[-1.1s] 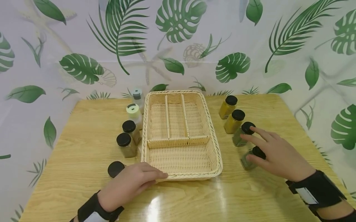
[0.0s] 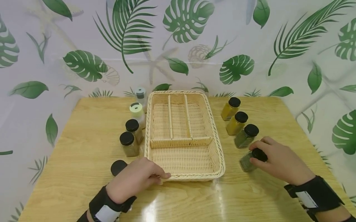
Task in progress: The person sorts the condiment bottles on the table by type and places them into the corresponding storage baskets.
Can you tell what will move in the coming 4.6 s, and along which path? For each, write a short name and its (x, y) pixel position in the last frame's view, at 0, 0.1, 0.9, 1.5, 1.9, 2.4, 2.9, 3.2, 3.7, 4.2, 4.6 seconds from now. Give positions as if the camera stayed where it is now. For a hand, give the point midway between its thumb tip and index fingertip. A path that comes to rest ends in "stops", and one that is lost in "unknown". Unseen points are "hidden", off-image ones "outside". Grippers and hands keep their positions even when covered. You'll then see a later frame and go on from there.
green spice jar with black lid: (252, 160) (248, 160) (228, 135) (202, 123) (187, 120) (171, 113) (161, 106) (158, 104) stops
right hand: (249, 152) (247, 151) (232, 127) (207, 116) (194, 112) (179, 105) (169, 98) (164, 96) stops

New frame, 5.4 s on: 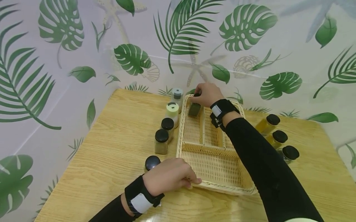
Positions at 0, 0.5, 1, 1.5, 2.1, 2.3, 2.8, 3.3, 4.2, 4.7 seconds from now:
green spice jar with black lid: (289, 154) (289, 154) (289, 154) (289, 154) (289, 154) (289, 154) (289, 154) (289, 154) (302, 159) (300, 159)
left hand: (200, 180) (200, 181) (200, 180) (200, 181) (202, 181) (202, 182) (208, 187) stops
right hand: (198, 98) (200, 99) (199, 98) (199, 97) (234, 111) (258, 122) (294, 143) (290, 149) (285, 150) (284, 150)

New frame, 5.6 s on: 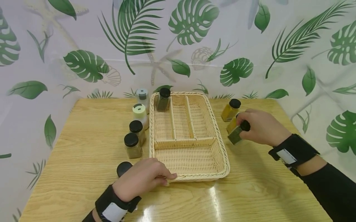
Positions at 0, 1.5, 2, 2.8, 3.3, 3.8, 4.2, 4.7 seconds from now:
green spice jar with black lid: (238, 133) (187, 119) (169, 121) (161, 128) (162, 129) (163, 129) stops
right hand: (240, 128) (191, 115) (173, 116) (163, 121) (164, 123) (168, 123) (166, 123) (178, 123)

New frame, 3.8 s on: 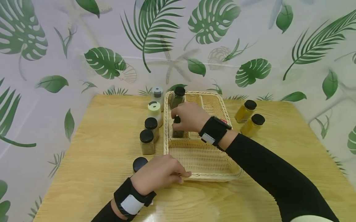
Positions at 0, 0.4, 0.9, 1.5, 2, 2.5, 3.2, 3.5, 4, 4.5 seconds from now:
right hand: (182, 122) (180, 122) (193, 122) (234, 122) (249, 120) stops

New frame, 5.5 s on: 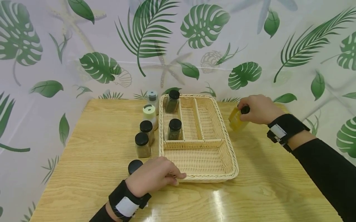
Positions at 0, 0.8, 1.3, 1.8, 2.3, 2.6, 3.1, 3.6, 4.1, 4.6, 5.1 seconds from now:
yellow spice jar with black lid: (239, 119) (222, 108) (209, 103) (199, 98) (193, 98) (190, 99) (187, 102) stops
right hand: (240, 113) (223, 102) (211, 97) (201, 92) (194, 90) (191, 91) (189, 93) (189, 95) (188, 96) (189, 97) (197, 98)

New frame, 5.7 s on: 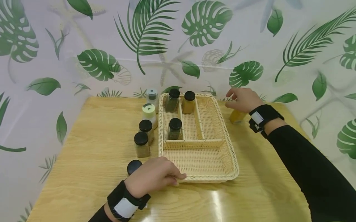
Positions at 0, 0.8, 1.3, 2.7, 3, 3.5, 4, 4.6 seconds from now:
yellow spice jar with black lid: (238, 115) (240, 113) (239, 113) (238, 117) (238, 117) (238, 116) (235, 115) (223, 115)
right hand: (228, 102) (239, 106) (238, 108) (240, 111) (240, 110) (238, 109) (235, 108) (224, 108)

